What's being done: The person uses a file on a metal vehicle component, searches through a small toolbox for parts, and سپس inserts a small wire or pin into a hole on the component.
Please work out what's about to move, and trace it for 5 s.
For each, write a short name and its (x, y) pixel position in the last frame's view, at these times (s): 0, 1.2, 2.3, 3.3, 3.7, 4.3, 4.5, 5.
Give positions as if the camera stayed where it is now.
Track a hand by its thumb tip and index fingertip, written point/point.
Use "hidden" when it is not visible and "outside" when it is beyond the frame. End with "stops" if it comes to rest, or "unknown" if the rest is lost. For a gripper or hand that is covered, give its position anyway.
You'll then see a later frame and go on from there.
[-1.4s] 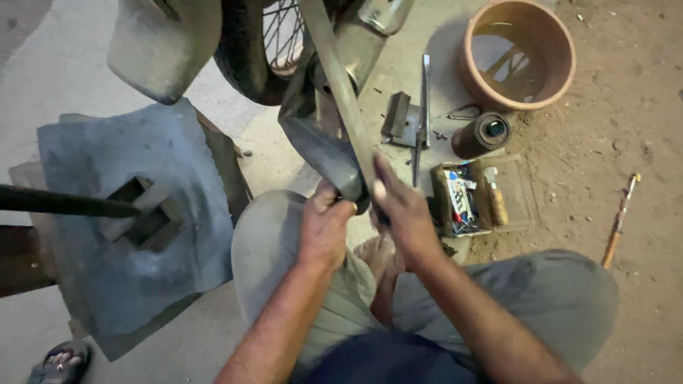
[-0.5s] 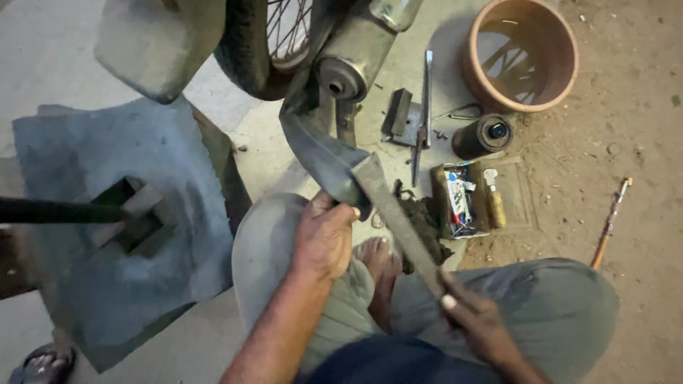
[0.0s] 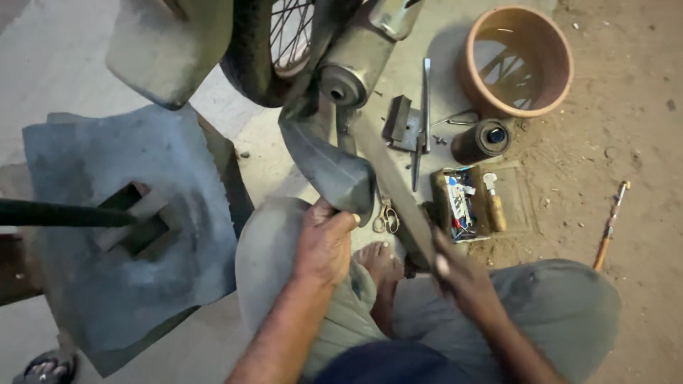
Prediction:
long flat metal file: (395, 187) (402, 219) (381, 125) (331, 121) (399, 229) (399, 227) (343, 109) (366, 185)
dark rubber inner tube: (333, 169) (326, 162) (329, 165) (318, 162) (328, 165) (333, 164) (326, 160) (324, 162)
left hand: (356, 217)/(356, 186) (352, 209)/(353, 181) (346, 211)/(343, 181) (352, 202)/(349, 183) (361, 214)/(358, 186) (365, 210)/(365, 186) (365, 212)/(370, 192) (359, 217)/(361, 188)
right hand: (432, 266)/(432, 236) (439, 276)/(432, 248) (423, 224)/(422, 196) (387, 219)/(387, 192) (436, 286)/(434, 257) (434, 285)/(434, 258) (395, 218)/(397, 188) (413, 263)/(412, 235)

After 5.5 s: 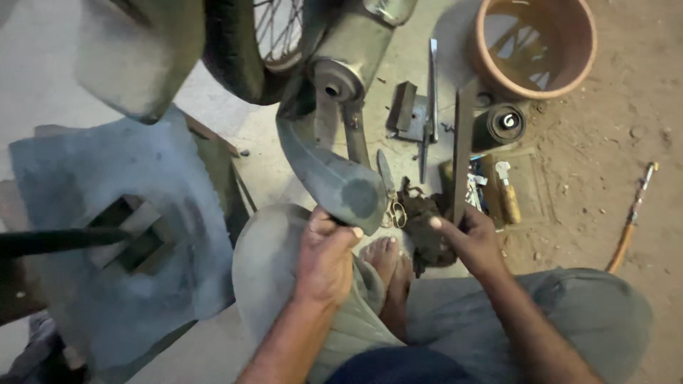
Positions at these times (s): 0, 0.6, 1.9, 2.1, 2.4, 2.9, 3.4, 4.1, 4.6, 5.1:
long flat metal file: (462, 155) (416, 200) (414, 216) stops
dark rubber inner tube: (333, 179) (342, 192) (329, 179) (332, 178) (334, 178) (337, 175) (347, 168) stops
small gray cylinder: hidden hidden hidden hidden hidden hidden (429, 201) (407, 214) (405, 216) (406, 221)
white glue tube with red end: (473, 192) (473, 192) (480, 179) (468, 190) stops
left hand: (356, 225)/(353, 200) (323, 212)/(346, 204) (287, 195)/(312, 186) (289, 187)/(313, 184) (294, 184)/(317, 175) (308, 194)/(327, 189) (381, 219)/(371, 209) (391, 226)/(374, 200) (391, 229)/(377, 193) (388, 219)/(373, 204)
right hand: (435, 217)/(439, 214) (423, 232)/(434, 230) (463, 207)/(476, 211) (468, 205)/(470, 207) (439, 220)/(425, 203) (450, 218)/(449, 211) (455, 203)/(450, 191) (431, 231)/(436, 205) (433, 229)/(430, 212) (431, 232)/(431, 209)

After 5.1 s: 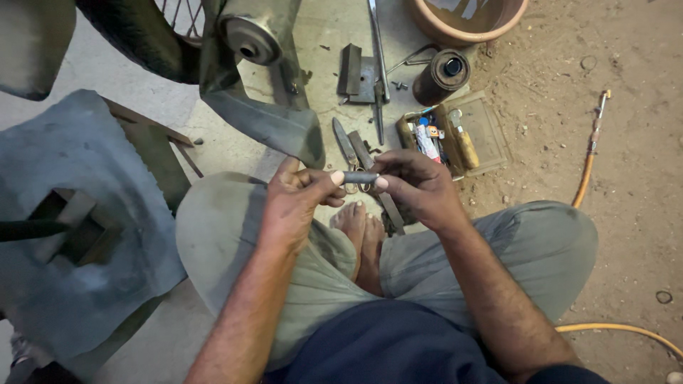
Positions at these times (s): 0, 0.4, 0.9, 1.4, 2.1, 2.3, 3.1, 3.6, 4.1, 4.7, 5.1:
small gray cylinder: (360, 177) (355, 187) (441, 107) (454, 123) (427, 138) (421, 142) hidden hidden hidden hidden hidden
small plastic toolbox with hinged lid: (431, 143) (431, 143) (431, 143) (431, 143) (431, 143) (431, 143) (422, 144) (416, 139) (412, 160) (411, 166) (413, 167)
white glue tube with red end: (427, 143) (427, 143) (427, 143) (427, 143) (427, 143) (427, 143) (427, 143) (427, 143) (427, 143) (435, 149) (486, 130)
left hand: (337, 176)/(323, 165) (333, 178)/(317, 168) (318, 170)/(315, 162) (348, 182)/(345, 178) (360, 198)/(357, 189) (359, 205)/(354, 201) (399, 170)/(402, 151) (406, 169)/(406, 149) (400, 176)/(388, 161) (402, 177)/(391, 173) (402, 177)/(392, 172)
right hand: (382, 182)/(379, 160) (353, 196)/(348, 173) (444, 119)/(446, 102) (457, 135)/(459, 128) (441, 153)/(447, 151) (443, 153)/(445, 148) (391, 185)/(396, 165) (418, 164)/(418, 161) (419, 180)/(422, 180) (424, 179)/(435, 170) (471, 164)/(482, 159)

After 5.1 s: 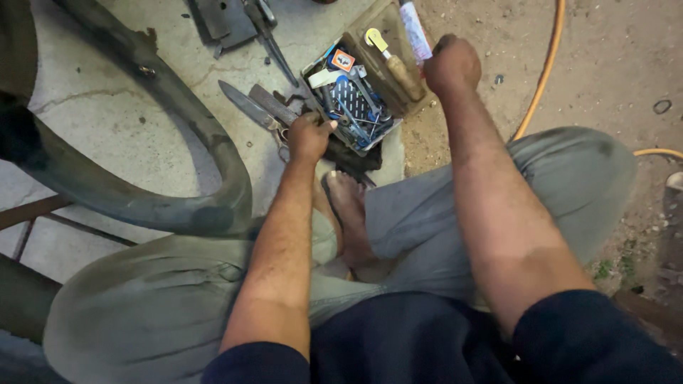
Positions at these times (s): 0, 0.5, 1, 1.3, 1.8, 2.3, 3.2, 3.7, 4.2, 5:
white glue tube with red end: (414, 32) (403, 47) (393, 36) (399, 42) stops
blue patch with patterned foil back: (351, 99) (351, 99) (351, 99) (345, 92) (360, 93) (391, 48) (378, 47) (378, 49) (391, 51) (391, 51)
thin blue stick: hidden hidden hidden hidden hidden hidden (389, 43) (383, 80) (398, 54) (398, 54)
right hand: (416, 65)/(428, 52) (414, 63)/(413, 48) (396, 45)/(398, 38) (334, 103)/(353, 85) (356, 98)/(359, 79) (394, 47)/(399, 30) (371, 47)/(372, 47) (383, 62)/(379, 47) (342, 79)/(339, 62) (351, 123)/(341, 106)

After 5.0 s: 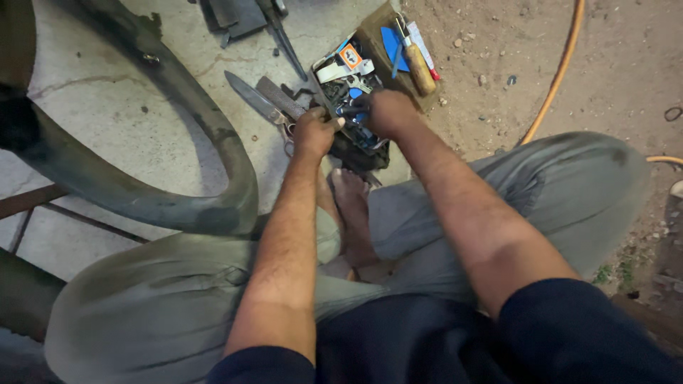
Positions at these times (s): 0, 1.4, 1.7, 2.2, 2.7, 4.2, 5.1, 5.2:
small plastic toolbox with hinged lid: (354, 92) (358, 89) (358, 89) (364, 90) stops
white glue tube with red end: (422, 48) hidden hidden hidden hidden hidden (433, 37) (428, 25)
left hand: (357, 109)/(342, 103) (346, 93)/(334, 95) (353, 92)/(336, 96) (351, 86)/(329, 90) (367, 49)/(367, 49) (316, 63)/(315, 72) (328, 70)/(335, 72) (328, 74)/(336, 77)
right hand: (359, 120)/(350, 101) (349, 111)/(342, 104) (347, 103)/(347, 103) (364, 102)/(367, 101) (358, 78)/(358, 75) outside/(433, 8) (428, 43)/(438, 20) (426, 57)/(438, 25)

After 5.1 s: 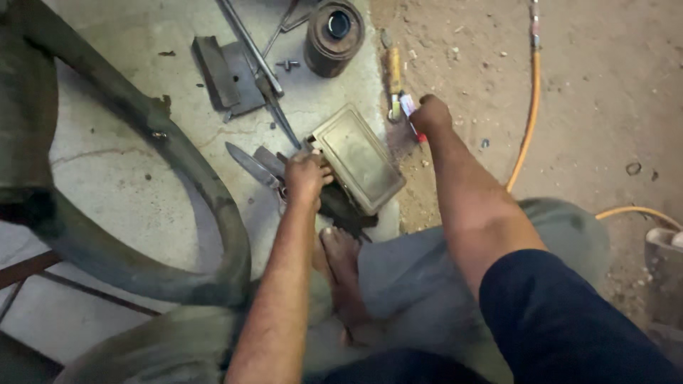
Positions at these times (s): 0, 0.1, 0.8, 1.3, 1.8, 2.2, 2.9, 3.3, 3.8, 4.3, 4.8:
small plastic toolbox with hinged lid: (355, 160) (356, 159) (353, 162) (368, 166) (354, 173) (360, 188) stops
white glue tube with red end: (411, 115) (405, 104) (402, 60) (542, 16) (391, 223) (389, 323) stops
wooden-handled roller tool: (394, 77) (394, 77) (392, 65) (509, 60) (364, 180) (356, 235) stops
left hand: (320, 141)/(326, 142) (320, 144)/(327, 145) (318, 148)/(327, 150) (388, 116)/(390, 115) (314, 112)/(318, 111) (279, 116)/(290, 114) (147, 170)/(177, 147) (198, 184)/(203, 171) (204, 184)/(204, 185) (95, 199)/(100, 199) outside
right hand: (409, 115)/(416, 96) (407, 126)/(416, 99) (378, 68)/(401, 74) (487, 13)/(497, 20) (344, 171)/(351, 160) (302, 132)/(308, 126) (234, 163)/(232, 166) (220, 176)/(218, 174) (261, 175)/(265, 164) (307, 148)/(311, 147) (360, 117)/(358, 113)

